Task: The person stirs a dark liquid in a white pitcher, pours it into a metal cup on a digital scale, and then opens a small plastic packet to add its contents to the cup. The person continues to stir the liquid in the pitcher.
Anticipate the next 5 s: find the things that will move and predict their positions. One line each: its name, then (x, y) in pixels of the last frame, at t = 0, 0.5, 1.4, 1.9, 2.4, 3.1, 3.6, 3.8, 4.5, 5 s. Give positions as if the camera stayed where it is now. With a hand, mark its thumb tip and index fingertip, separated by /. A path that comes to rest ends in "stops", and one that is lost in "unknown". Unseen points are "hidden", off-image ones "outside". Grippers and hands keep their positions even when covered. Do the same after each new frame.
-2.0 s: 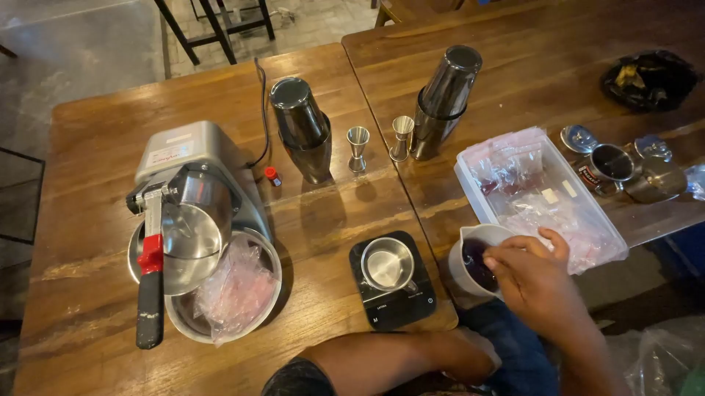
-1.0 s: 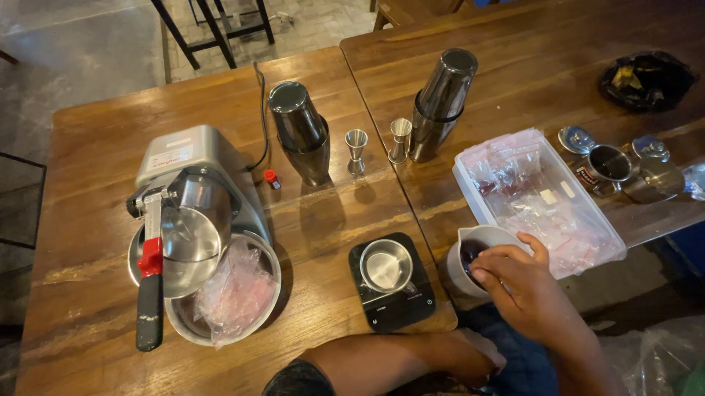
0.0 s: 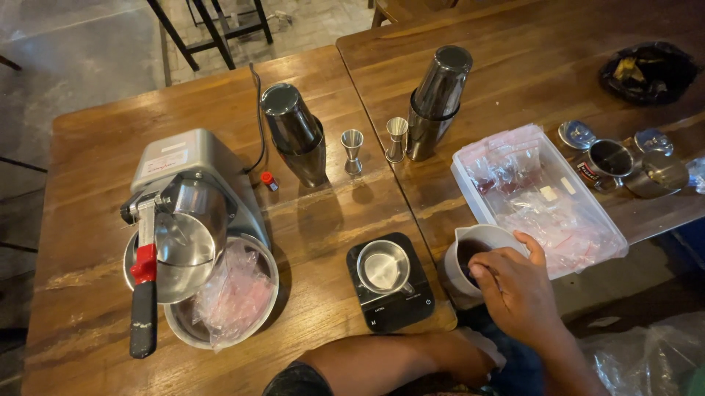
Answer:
small metal stirring spoon: hidden hidden (471, 258) (480, 257) (488, 257) (489, 275) (500, 279) (502, 277) (499, 273) (501, 267)
left hand: (485, 378)/(488, 377) (479, 383)/(491, 371) (500, 388)/(494, 367) (497, 382)/(496, 365) (499, 371)/(493, 361) (494, 381)/(495, 368) (501, 389)/(491, 374) (499, 389)/(487, 374) (490, 381)/(494, 373) (495, 390)/(494, 379)
right hand: (477, 265)/(472, 272) (481, 265)/(473, 270) (483, 268)/(478, 264) (488, 263)/(485, 269) (496, 267)/(493, 272) (500, 278)/(498, 279) (514, 282)/(508, 271) (519, 284)/(510, 268) (521, 274)/(506, 278) (504, 252)/(503, 273)

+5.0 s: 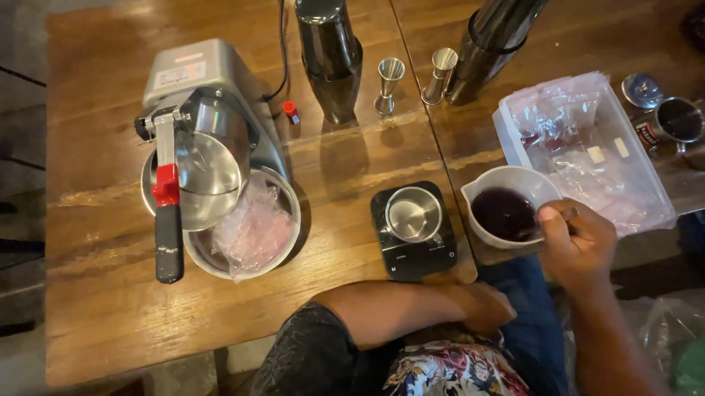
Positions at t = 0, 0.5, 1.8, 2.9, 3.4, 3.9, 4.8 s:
small metal stirring spoon: (541, 225) (539, 215) (544, 225) (525, 205) (513, 208) (513, 211) (525, 210)
right hand: (548, 210)/(541, 232) (553, 204)/(541, 214) (542, 230)/(547, 214) (534, 220)/(528, 223) (528, 220)/(512, 222) (527, 221)/(511, 219) (533, 222)/(527, 219)

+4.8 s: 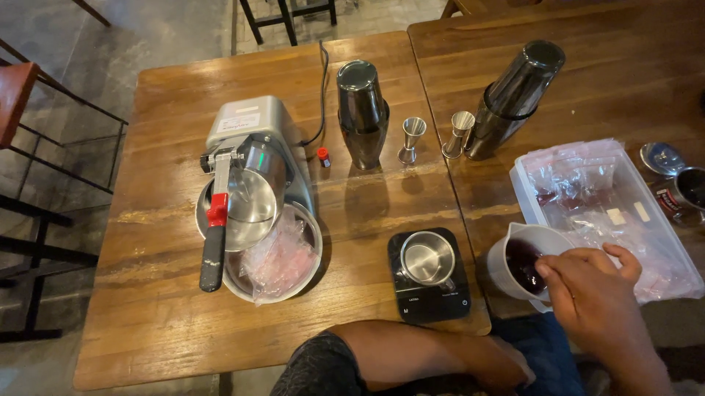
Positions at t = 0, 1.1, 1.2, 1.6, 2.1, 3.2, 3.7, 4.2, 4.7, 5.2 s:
small metal stirring spoon: (538, 262) (538, 260) (530, 262) (533, 258) (532, 258) (535, 259) (532, 258) (529, 256) (527, 258) (522, 258)
right hand: (545, 274)/(539, 272) (546, 267)/(542, 264) (545, 268)/(535, 261) (542, 273)/(537, 269) (540, 271)/(532, 268) (548, 272)/(539, 269) (547, 268)/(539, 265) (543, 274)/(533, 266) (539, 274)/(529, 265) (534, 274)/(524, 264)

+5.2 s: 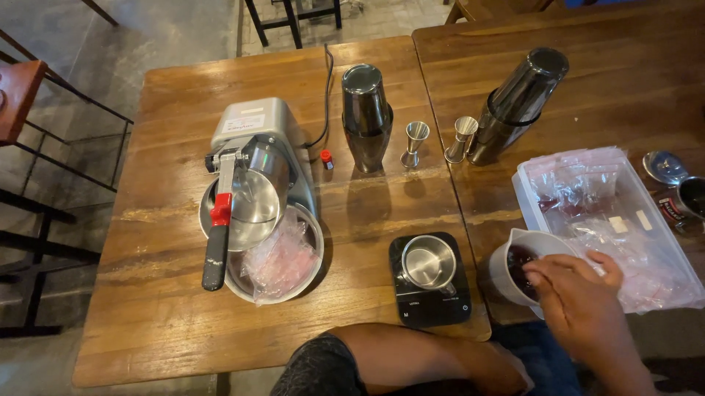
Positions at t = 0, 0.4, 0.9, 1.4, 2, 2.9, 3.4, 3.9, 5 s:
left hand: (511, 394)/outside (509, 395)/outside outside outside outside/(512, 395) outside/(508, 394) outside/(511, 395) outside outside/(513, 395)
right hand: (536, 280)/(526, 270) (548, 281)/(540, 276) (551, 279)/(541, 277) (549, 277)/(542, 275) (545, 279)/(536, 272) (548, 276)/(536, 277) (546, 275)/(538, 273) (541, 273)/(534, 270) (541, 275)/(532, 272)

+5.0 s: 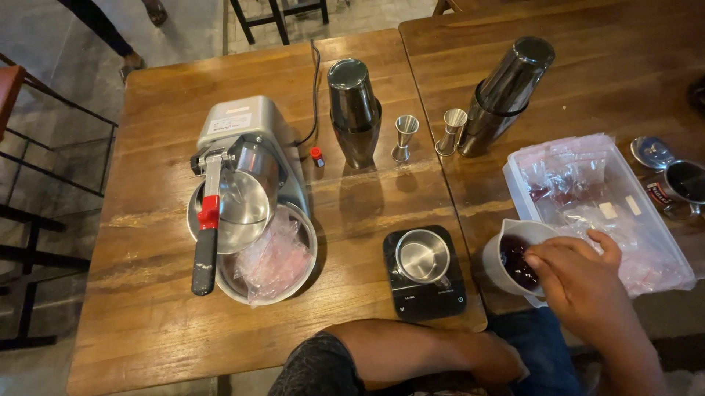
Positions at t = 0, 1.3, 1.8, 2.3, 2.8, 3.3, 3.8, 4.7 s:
small metal stirring spoon: (523, 254) (516, 253) (520, 258) (518, 268) (522, 266) (527, 267) (531, 277) (516, 266)
left hand: outside/(512, 384) outside/(507, 384) (494, 355)/(491, 356) (511, 359)/(503, 367) (510, 380)/(507, 384) (525, 382)/(533, 376) unknown

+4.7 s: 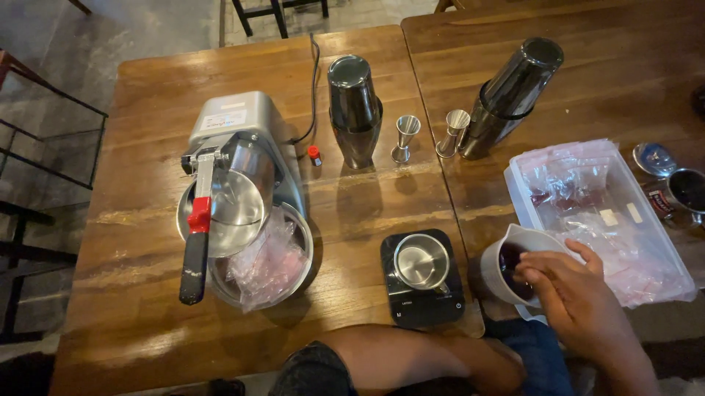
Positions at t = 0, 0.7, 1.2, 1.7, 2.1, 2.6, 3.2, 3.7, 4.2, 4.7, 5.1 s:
small metal stirring spoon: (515, 270) (530, 273) (516, 261) (523, 272) (523, 279) (512, 276) (529, 267) (529, 271) (525, 271) (519, 274) (533, 275)
left hand: (500, 389)/(491, 387) (508, 386)/(498, 390) (502, 386)/(520, 384) outside/(542, 384) (418, 351)/(370, 295) (397, 312)/(375, 248) (409, 322)/(391, 246) (422, 325)/(393, 243) (417, 312)/(375, 241) (439, 335)/(376, 241) (448, 335)/(375, 242)
right hand: (533, 275)/(519, 273) (541, 275)/(535, 281) (524, 263)/(520, 264) (534, 275)/(528, 276) (536, 280)/(529, 280) (525, 284)/(517, 284) (531, 276)/(529, 273) (533, 277)/(530, 269) (536, 279)/(524, 273) (521, 274)/(520, 273) (535, 277)/(534, 279)

